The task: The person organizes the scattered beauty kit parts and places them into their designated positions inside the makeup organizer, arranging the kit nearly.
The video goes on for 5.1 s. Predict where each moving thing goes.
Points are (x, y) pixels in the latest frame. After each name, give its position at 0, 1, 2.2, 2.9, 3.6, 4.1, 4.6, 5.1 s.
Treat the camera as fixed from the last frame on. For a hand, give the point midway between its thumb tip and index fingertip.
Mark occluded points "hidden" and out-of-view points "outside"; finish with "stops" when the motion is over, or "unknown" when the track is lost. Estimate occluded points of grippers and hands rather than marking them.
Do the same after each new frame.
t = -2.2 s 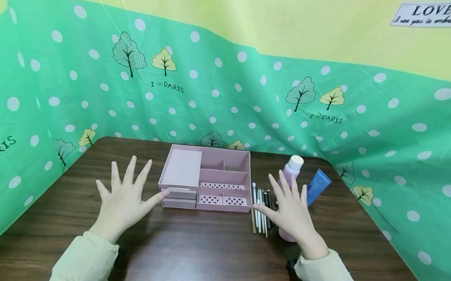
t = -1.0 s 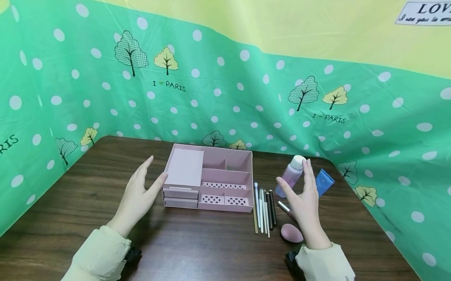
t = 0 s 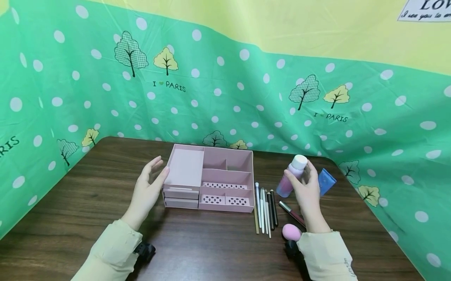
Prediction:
pink and blue bottle with white cap: (291, 176) (291, 176) (287, 168) (274, 153) (263, 144) (260, 143) (256, 144) (253, 147)
right hand: (306, 165) (302, 167) (298, 161) (283, 143) (273, 135) (269, 134) (266, 135) (263, 139)

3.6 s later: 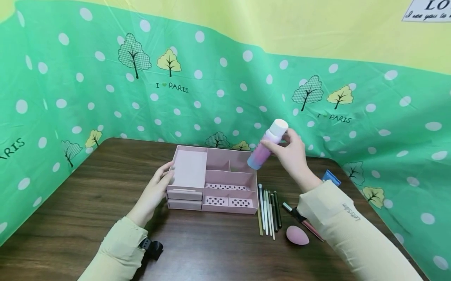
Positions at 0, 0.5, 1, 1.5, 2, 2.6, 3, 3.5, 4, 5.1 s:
pink and blue bottle with white cap: (267, 145) (264, 144) (260, 145) (256, 148) (254, 152) (251, 156) (247, 161) stops
right hand: (276, 136) (273, 135) (270, 136) (266, 140) (263, 143) (259, 150) (255, 158) (255, 159) (259, 158) (272, 169)

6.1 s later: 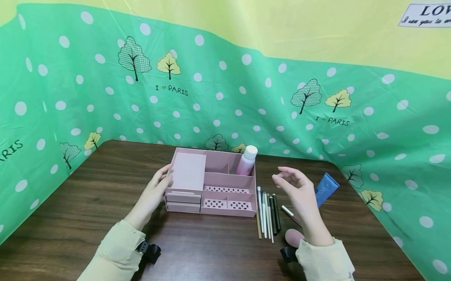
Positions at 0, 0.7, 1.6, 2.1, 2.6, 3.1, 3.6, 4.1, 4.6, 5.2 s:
right hand: (284, 173) (302, 168) (325, 164) (336, 166) (344, 169) (345, 172) (341, 175) (339, 178) stops

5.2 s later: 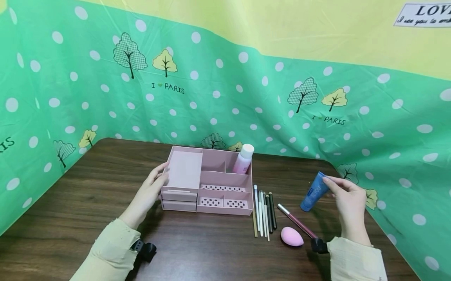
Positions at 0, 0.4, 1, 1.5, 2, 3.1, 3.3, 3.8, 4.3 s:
blue cosmetic tube: (316, 191) (314, 190) (307, 185) (304, 182) (300, 180) (282, 177) (277, 175) (270, 168) (259, 163)
right hand: (333, 177) (332, 175) (327, 170) (327, 168) (325, 166) (309, 165) (303, 163) (295, 156) (282, 151)

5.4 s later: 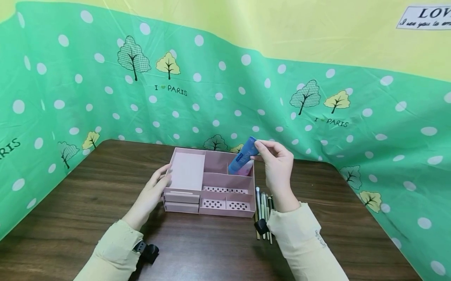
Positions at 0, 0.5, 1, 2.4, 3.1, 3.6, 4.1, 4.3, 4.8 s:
blue cosmetic tube: (244, 155) (237, 154) (231, 157) (224, 163) stops
right hand: (263, 141) (254, 140) (247, 143) (235, 152) (233, 154) (235, 152) (232, 154) (233, 155) (238, 158)

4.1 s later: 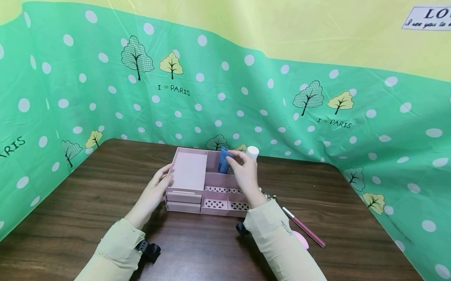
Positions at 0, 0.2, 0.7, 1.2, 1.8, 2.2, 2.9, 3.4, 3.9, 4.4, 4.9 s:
right hand: (234, 154) (235, 155) (241, 158) (244, 164) (247, 172) (252, 175) (258, 176) (263, 176) (263, 178) (272, 178) (284, 180)

